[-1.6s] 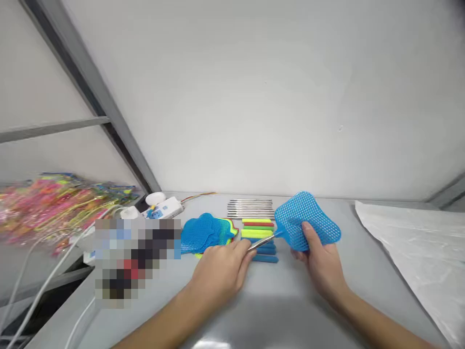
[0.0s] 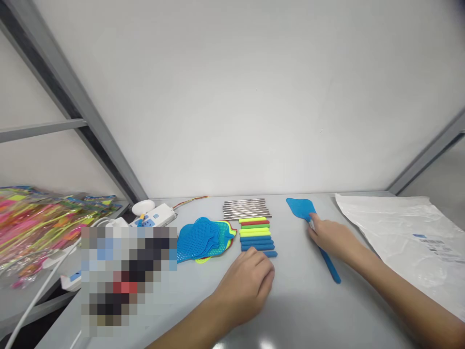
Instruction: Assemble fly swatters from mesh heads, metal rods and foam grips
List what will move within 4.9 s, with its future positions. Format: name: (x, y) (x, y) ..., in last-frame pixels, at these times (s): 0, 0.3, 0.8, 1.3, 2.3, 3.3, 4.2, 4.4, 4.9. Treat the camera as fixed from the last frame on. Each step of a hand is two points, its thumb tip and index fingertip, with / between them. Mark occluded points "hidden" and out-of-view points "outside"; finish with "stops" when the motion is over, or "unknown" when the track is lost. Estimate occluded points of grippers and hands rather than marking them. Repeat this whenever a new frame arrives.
blue fly swatter: (312, 225) (301, 223) stops
blue foam grip: (263, 254) (263, 254) (264, 260) (266, 265) (262, 269) (262, 280) (267, 281) (267, 280) (272, 275)
telescopic metal rod: hidden hidden (243, 200) (238, 200) (285, 217) (272, 244) (274, 257) (273, 255) (292, 249)
left hand: (271, 273)/(273, 280) (265, 266)/(265, 270) (257, 264)/(255, 263) (259, 266)/(257, 266) (278, 273)/(265, 272) (278, 279)/(272, 287) (281, 284)/(276, 285) (278, 288)/(274, 288) (287, 287)/(273, 288)
right hand: (310, 226)/(311, 221) (275, 217)/(274, 216) (238, 201)/(239, 202) (238, 200)/(241, 201) (278, 219)/(283, 217) (264, 251)/(262, 260) (260, 247)/(258, 263) (257, 251)/(258, 261) (286, 234)/(293, 240)

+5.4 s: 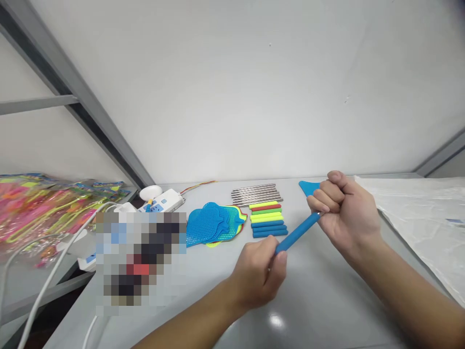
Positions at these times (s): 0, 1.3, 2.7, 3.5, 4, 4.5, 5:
blue foam grip: (292, 238) (315, 334) (208, 325) outside outside hidden hidden
telescopic metal rod: (322, 211) outside (205, 251) (163, 284) (182, 270) (326, 253) (338, 245)
blue mesh swatter head: (205, 225) (205, 225) (205, 225) (203, 231) (233, 203) (399, 230) (408, 225)
left hand: (285, 258)/(278, 268) (269, 228)/(305, 278) (206, 256)/(216, 277) (164, 288)/(175, 313) (183, 274)/(199, 300) (331, 257)/(332, 278) (338, 251)/(336, 267)

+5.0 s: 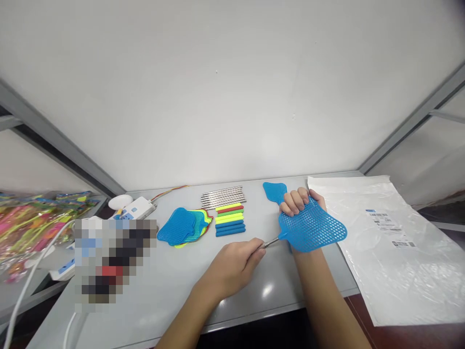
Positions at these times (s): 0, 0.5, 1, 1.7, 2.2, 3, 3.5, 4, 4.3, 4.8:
blue foam grip: hidden hidden hidden hidden (236, 302) hidden hidden hidden hidden (211, 271)
telescopic metal rod: (267, 244) (271, 255) (277, 257) (263, 242) (284, 244) (296, 236) (310, 222) (304, 221) (313, 225) (311, 223)
blue mesh swatter head: (311, 228) (313, 233) (321, 234) (287, 220) (324, 198) (372, 188) (406, 173) (412, 166) (438, 167) (429, 162)
left hand: (263, 250)/(264, 260) (268, 256)/(273, 278) (275, 263)/(271, 276) (264, 247)/(264, 247) (266, 264)/(264, 285) (251, 269)/(242, 289) (241, 265)/(238, 280) (226, 265)/(220, 283) (203, 274)/(198, 290) (219, 267)/(216, 282)
right hand: (309, 189)/(309, 206) (307, 193)/(308, 209) (311, 195)/(314, 210) (309, 225)/(266, 219) (310, 205)/(305, 204) (335, 203)/(323, 210) (318, 214)/(304, 222) (296, 217)/(282, 225) (327, 210)/(313, 220) (295, 222)/(284, 227)

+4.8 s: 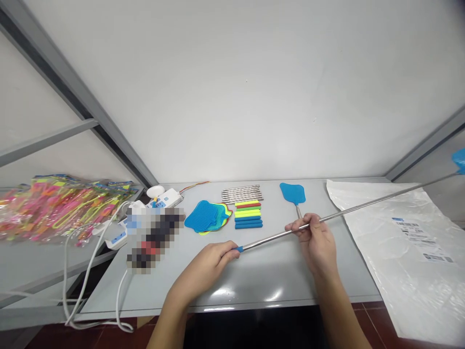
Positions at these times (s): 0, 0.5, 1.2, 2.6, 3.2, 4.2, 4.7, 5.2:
blue foam grip: (234, 252) (215, 266) (220, 264) (212, 264) (219, 265) (282, 223) (288, 239) (292, 233)
telescopic metal rod: (331, 217) (335, 226) (326, 230) (280, 239) (266, 248) (282, 207) stops
blue mesh swatter head: (460, 160) (441, 179) hidden (350, 207) (325, 223) (282, 188) (279, 191) (276, 189)
left hand: (241, 249)/(238, 262) (233, 261)/(236, 269) (239, 257)/(238, 264) (229, 257)/(231, 263) (239, 256)/(239, 266) (285, 218)/(283, 223) (288, 219)/(283, 228) (293, 221)/(285, 230)
right hand: (314, 216)/(302, 220) (330, 216)/(329, 227) (305, 220)/(298, 238) (339, 214)/(325, 212) (299, 232)/(283, 231) (302, 228)/(303, 221) stops

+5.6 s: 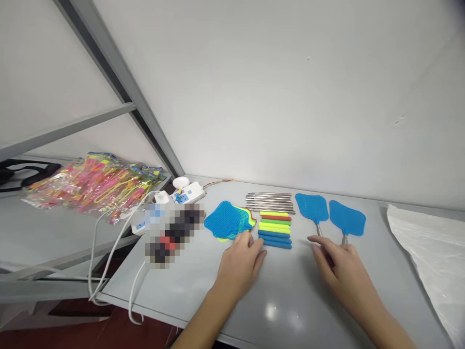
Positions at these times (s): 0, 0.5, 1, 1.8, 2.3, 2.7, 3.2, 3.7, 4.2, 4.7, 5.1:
blue foam grip: (275, 244) (276, 262) (257, 269) (267, 268) (273, 273) (261, 277) (243, 284) (224, 298) (230, 286) (254, 275) (272, 283)
telescopic metal rod: hidden (265, 194) (273, 178) (293, 257) (307, 280) (300, 290) (271, 271) (259, 298) (262, 278) (293, 270) (316, 279)
left hand: (261, 252)/(261, 250) (261, 263)/(261, 260) (266, 272)/(264, 268) (273, 275)/(278, 271) (276, 282)/(284, 278) (271, 304)/(281, 309) (229, 279)/(248, 297) (217, 257)/(232, 285) (214, 251)/(235, 271) (223, 232)/(253, 247) (247, 240)/(273, 256)
right hand: (312, 251)/(308, 242) (263, 191)/(263, 194) (271, 182)/(271, 178) (285, 259)/(284, 257) (300, 260)/(291, 266) (304, 250)/(295, 301) (274, 236)/(273, 274) (276, 260)/(258, 305) (270, 243)/(258, 277) (307, 240)/(295, 261) (323, 247)/(314, 272)

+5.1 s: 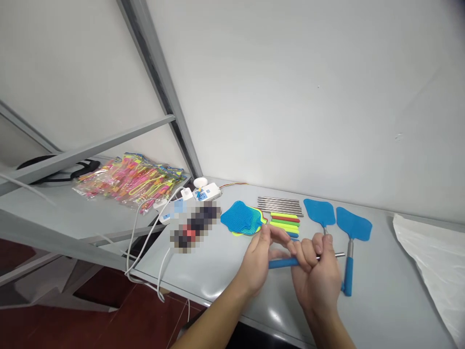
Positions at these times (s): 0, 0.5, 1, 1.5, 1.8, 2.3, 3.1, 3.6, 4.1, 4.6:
blue foam grip: (283, 263) (210, 273) (206, 277) (237, 270) hidden hidden hidden hidden hidden hidden
telescopic metal rod: (322, 258) (220, 239) (211, 235) (234, 230) (278, 243) outside outside outside outside outside
blue mesh swatter head: (239, 217) (239, 217) (237, 222) (263, 245) (288, 284) outside outside outside outside outside
left hand: (265, 223)/(286, 239) (216, 255)/(220, 270) (208, 249)/(217, 262) (244, 249)/(251, 246) (291, 278)/(289, 268) outside outside outside outside outside
right hand: (328, 234)/(320, 253) (223, 237)/(224, 221) (244, 234)/(239, 226) (277, 263)/(270, 261) (289, 313)/(310, 284) outside outside outside unknown

